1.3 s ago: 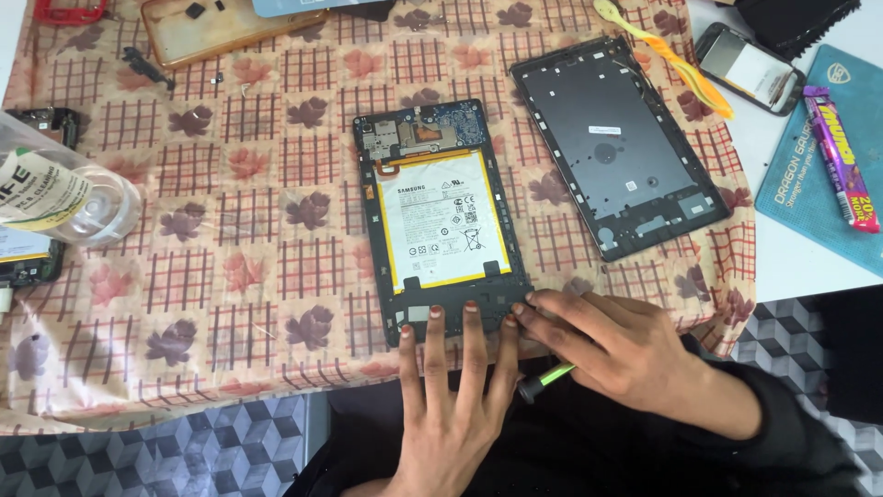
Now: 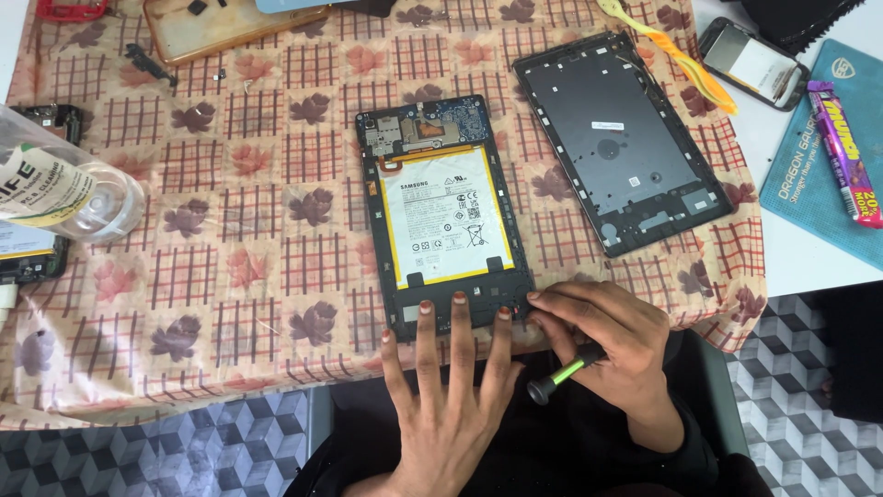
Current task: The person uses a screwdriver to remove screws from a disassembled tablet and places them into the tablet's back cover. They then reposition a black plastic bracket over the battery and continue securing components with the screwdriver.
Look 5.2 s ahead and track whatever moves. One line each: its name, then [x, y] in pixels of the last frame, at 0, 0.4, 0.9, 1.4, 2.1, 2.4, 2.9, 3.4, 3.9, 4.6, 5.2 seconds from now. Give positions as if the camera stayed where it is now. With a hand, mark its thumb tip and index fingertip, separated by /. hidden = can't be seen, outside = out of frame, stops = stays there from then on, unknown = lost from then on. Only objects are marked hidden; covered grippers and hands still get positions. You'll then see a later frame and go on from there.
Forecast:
opened tablet with exposed battery: [444, 217] [443, 219] [445, 221] [448, 220] [445, 226] [442, 223] [439, 229] [441, 230] [440, 230] [444, 229] [375, 235]
green and black screwdriver: [577, 364] [577, 363] [606, 389] [604, 401] [548, 397] [562, 396] [837, 328] [748, 211] [714, 205] [699, 252] [761, 222]
left hand: [520, 368]/[500, 315] [522, 367]/[496, 308] [496, 339]/[501, 305] [500, 331]/[502, 302] [499, 342]/[502, 306] [481, 342]/[489, 317] [492, 337]/[493, 316] [493, 339]/[496, 318] [496, 341]/[499, 316] [506, 329]/[502, 320] [315, 334]/[285, 327]
right hand: [535, 308]/[540, 293] [538, 313]/[534, 291] [564, 355]/[576, 336] [554, 355]/[571, 332] [519, 342]/[526, 323] [534, 366]/[538, 327] [796, 316]/[838, 282] [725, 216]/[839, 215] [694, 211]/[793, 214] [680, 254]/[790, 254] [734, 227]/[853, 237]

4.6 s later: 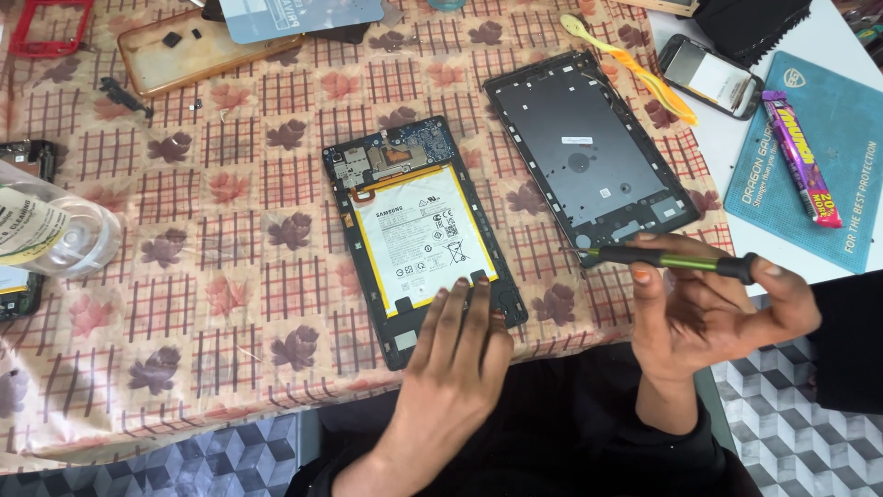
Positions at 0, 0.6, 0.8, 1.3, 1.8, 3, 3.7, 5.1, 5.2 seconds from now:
opened tablet with exposed battery: [424, 243] [358, 251] [347, 254] [360, 261] [432, 322] stops
green and black screwdriver: [669, 260] [725, 229] [721, 226] [701, 225] [651, 235] [582, 206] [601, 215] [590, 231] [589, 231]
left hand: [487, 340]/[483, 331] [299, 351]/[269, 345] [275, 305]/[240, 306] [381, 288]/[348, 221] [475, 337]/[460, 259] [550, 344]/[482, 257] [525, 295]/[487, 256] [507, 296]/[489, 260] [509, 296]/[489, 258]
right hand: [652, 261]/[752, 259] [702, 234]/[809, 242] [696, 231]/[803, 238] [681, 234]/[785, 233] [627, 237]/[733, 218] [568, 227]/[647, 192] [586, 229]/[675, 186] [583, 245]/[662, 196] [583, 246]/[661, 197]

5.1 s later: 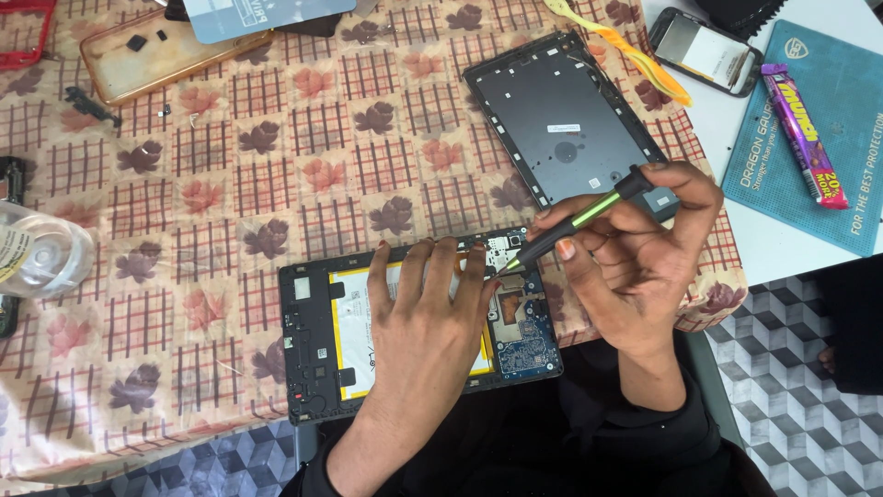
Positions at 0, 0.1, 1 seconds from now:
green and black screwdriver: [573, 224] [572, 224] [598, 193]
right hand: [567, 238]/[646, 184] [567, 239]/[646, 185] [584, 200]/[678, 168]

